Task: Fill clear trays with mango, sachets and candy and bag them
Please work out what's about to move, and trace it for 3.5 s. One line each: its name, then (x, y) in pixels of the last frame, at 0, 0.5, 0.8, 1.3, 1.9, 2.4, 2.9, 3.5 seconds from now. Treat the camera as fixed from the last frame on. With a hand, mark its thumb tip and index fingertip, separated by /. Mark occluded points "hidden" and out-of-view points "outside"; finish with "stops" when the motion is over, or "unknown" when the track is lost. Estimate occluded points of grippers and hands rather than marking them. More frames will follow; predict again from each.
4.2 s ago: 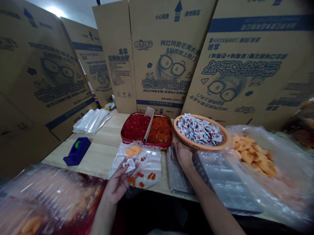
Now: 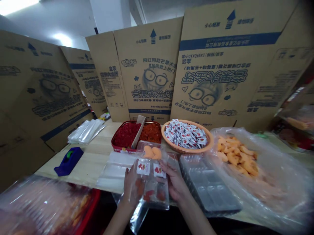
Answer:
clear compartment tray with snacks: (151, 176) (155, 186) (165, 150) (153, 135) (153, 144) (151, 151) (145, 163) (137, 191)
clear plastic tray lid: (151, 176) (155, 186) (165, 150) (153, 135) (153, 144) (151, 151) (145, 163) (137, 191)
clear plastic bag: (135, 199) (144, 170) (137, 169) (148, 187) (141, 201) (146, 204) (140, 198) (131, 221)
left hand: (140, 162)/(144, 164) (136, 166)/(135, 172) (136, 172)/(131, 176) (139, 179)/(134, 182) (132, 173)/(129, 179) (135, 173)/(135, 167) (134, 170)/(136, 167) (126, 177)/(128, 169)
right hand: (160, 164)/(160, 161) (162, 169)/(161, 166) (174, 146)/(174, 142) (162, 136)/(164, 131) (164, 145)/(166, 142) (160, 148)/(162, 145) (154, 156)/(153, 151) (144, 155)/(143, 149)

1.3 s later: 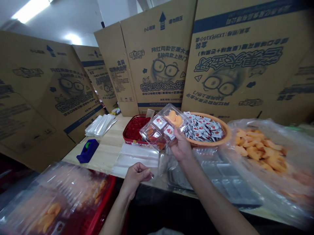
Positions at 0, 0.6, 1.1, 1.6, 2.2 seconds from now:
clear compartment tray with snacks: (163, 127) (164, 136) (162, 143) (156, 154) (150, 179)
clear plastic tray lid: (163, 127) (164, 136) (162, 143) (156, 154) (150, 179)
clear plastic bag: (159, 176) (154, 188) (159, 191) (153, 186) (146, 204)
left hand: (151, 169)/(146, 171) (144, 163)/(141, 169) (147, 163)/(147, 158) (146, 160)/(148, 158) (138, 166)/(140, 159)
right hand: (173, 128)/(175, 123) (176, 137)/(177, 134) (172, 140)/(173, 137) (166, 147)/(164, 143) (155, 146)/(154, 141)

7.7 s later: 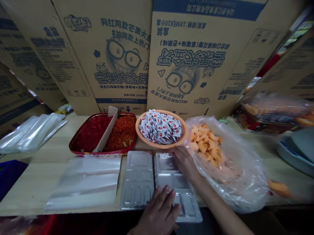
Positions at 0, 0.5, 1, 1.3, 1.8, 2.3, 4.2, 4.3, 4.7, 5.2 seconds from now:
clear compartment tray: (175, 185) (168, 184) (165, 183) (168, 187) (165, 180) (153, 180) (122, 165) (122, 165) (117, 168) (108, 174)
orange mango piece: hidden hidden hidden (200, 145) (162, 160) (152, 157) (117, 146) (116, 147) (111, 149) (102, 153)
orange mango piece: hidden hidden hidden hidden hidden hidden (124, 143) (124, 143) (119, 146) (110, 150)
white and red sachet: hidden hidden hidden hidden hidden hidden hidden hidden (112, 164) (101, 168)
left hand: (174, 223)/(180, 206) (164, 181)/(154, 162) (160, 179)/(153, 166) (164, 181)/(160, 166) (160, 180)/(155, 163) (150, 178)/(146, 162) (121, 172)/(115, 151) (120, 172)/(115, 151) (112, 176)/(108, 154) (99, 182)/(100, 157)
right hand: (173, 153)/(168, 153) (184, 145)/(179, 140) (194, 144)/(194, 147) (199, 142)/(198, 141) (180, 159)/(169, 157) (196, 147)/(194, 147) unknown

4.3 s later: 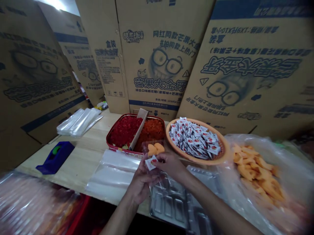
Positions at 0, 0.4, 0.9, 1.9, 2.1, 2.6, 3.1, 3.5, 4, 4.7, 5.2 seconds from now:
clear compartment tray: (156, 170) (151, 172) (143, 175) (112, 159) (113, 155) (114, 154) (111, 155) (110, 157) (111, 156) (112, 154) (111, 153)
orange mango piece: (152, 150) (147, 151) (139, 153) (101, 146) (103, 144) (104, 144) (104, 143) (104, 144) (104, 144) (102, 144) (102, 142)
orange mango piece: (159, 148) (154, 149) (147, 152) (108, 143) (110, 141) stops
white and red sachet: hidden (147, 166) (138, 168) (102, 157) (105, 155) (105, 154) (106, 153) (104, 155) (104, 154) stops
white and red sachet: hidden hidden (153, 161) (115, 151) (116, 149) (117, 148) hidden hidden hidden (116, 148) (115, 146)
orange gummy candies: hidden hidden hidden hidden (143, 139) (123, 157) (112, 159) (107, 166) (108, 166) (121, 158) (121, 155)
left hand: (157, 177)/(148, 154) (149, 179)/(143, 156) (138, 182)/(135, 156) (104, 166)/(99, 150) (106, 163)/(101, 148) (107, 162)/(104, 147) (106, 158)/(104, 146) (103, 155)/(104, 147) (103, 154)/(104, 146) (101, 155)/(100, 147) (101, 153)/(101, 145)

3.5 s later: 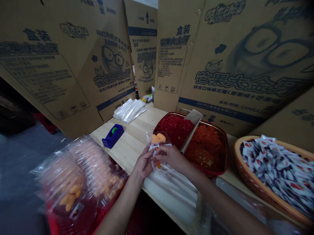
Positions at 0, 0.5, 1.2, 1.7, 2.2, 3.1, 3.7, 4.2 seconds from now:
clear compartment tray: (160, 154) (161, 154) (161, 152) (160, 150) (156, 151) (157, 152) (160, 172) (167, 184)
orange mango piece: (155, 139) (155, 139) (153, 138) (152, 136) (149, 137) (149, 138) (154, 152) (161, 162)
orange mango piece: (161, 138) (161, 138) (159, 137) (159, 135) (155, 136) (156, 137) (162, 151) (170, 161)
white and red sachet: (154, 149) (154, 149) (153, 148) (153, 146) (149, 148) (150, 149) (151, 166) (157, 179)
white and red sachet: hidden hidden (166, 147) (165, 145) (161, 146) (161, 147) (166, 166) (174, 179)
orange gummy candies: (158, 164) (159, 163) (170, 159) (170, 157) (167, 159) (169, 162) (172, 188) (182, 205)
orange gummy candy: hidden hidden hidden (177, 152) (159, 163) (161, 164) (161, 190) (169, 208)
red gummy candy: hidden hidden hidden hidden hidden (159, 157) (159, 183) (167, 199)
left hand: (155, 150)/(153, 142) (155, 149)/(154, 141) (152, 149)/(150, 140) (152, 147)/(150, 139) (148, 148)/(146, 140) (148, 150)/(146, 141) (148, 170)/(148, 155) (155, 182)/(154, 164)
right hand: (157, 157)/(157, 158) (156, 156)/(156, 158) (199, 166)/(196, 164) (179, 150)/(181, 152) (172, 134)/(172, 132) (164, 157)/(164, 158) (251, 199)/(242, 191) (232, 191)/(225, 182)

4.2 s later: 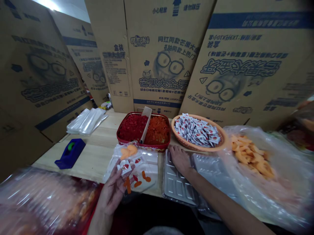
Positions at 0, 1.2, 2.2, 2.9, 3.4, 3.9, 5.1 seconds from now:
clear compartment tray: (133, 168) (144, 181) (170, 167) (191, 172) (173, 168) (187, 170) (196, 169)
orange mango piece: (125, 153) (132, 162) (166, 144) (188, 144) (170, 141) (183, 144) (196, 143)
orange mango piece: (132, 149) hidden (176, 146) (199, 147) (181, 144) (192, 148) (206, 148)
white and red sachet: (125, 168) (136, 176) (162, 158) (183, 158) (166, 161) (179, 161) (190, 156)
white and red sachet: (137, 161) hidden (178, 163) (199, 165) (182, 165) (196, 166) (206, 165)
orange gummy candies: (146, 176) (156, 190) (179, 187) (200, 189) (184, 191) (200, 191) (205, 185)
orange gummy candy: (137, 184) (149, 197) (168, 185) (188, 186) (173, 189) (188, 191) (194, 182)
red gummy candy: (135, 178) (146, 191) (168, 178) (187, 179) (172, 183) (190, 184) (196, 177)
clear plastic tray lid: (179, 176) (145, 180) (171, 166) (190, 171) (172, 167) (186, 170) (195, 169)
clear plastic bag: (142, 167) (142, 167) (142, 167) (141, 162) (151, 164) (168, 171) (141, 166)
left hand: (122, 171)/(120, 158) (123, 173)/(131, 164) (140, 157)/(142, 153) (138, 157)/(138, 158) (149, 157)/(151, 156) (170, 159)/(168, 156) (149, 154)/(149, 155)
right hand: (174, 152)/(171, 149) (127, 146)/(129, 147) (176, 157)/(176, 152) (200, 159)/(197, 152) (184, 157)/(181, 151) (194, 158)/(191, 153) (205, 158)/(202, 152)

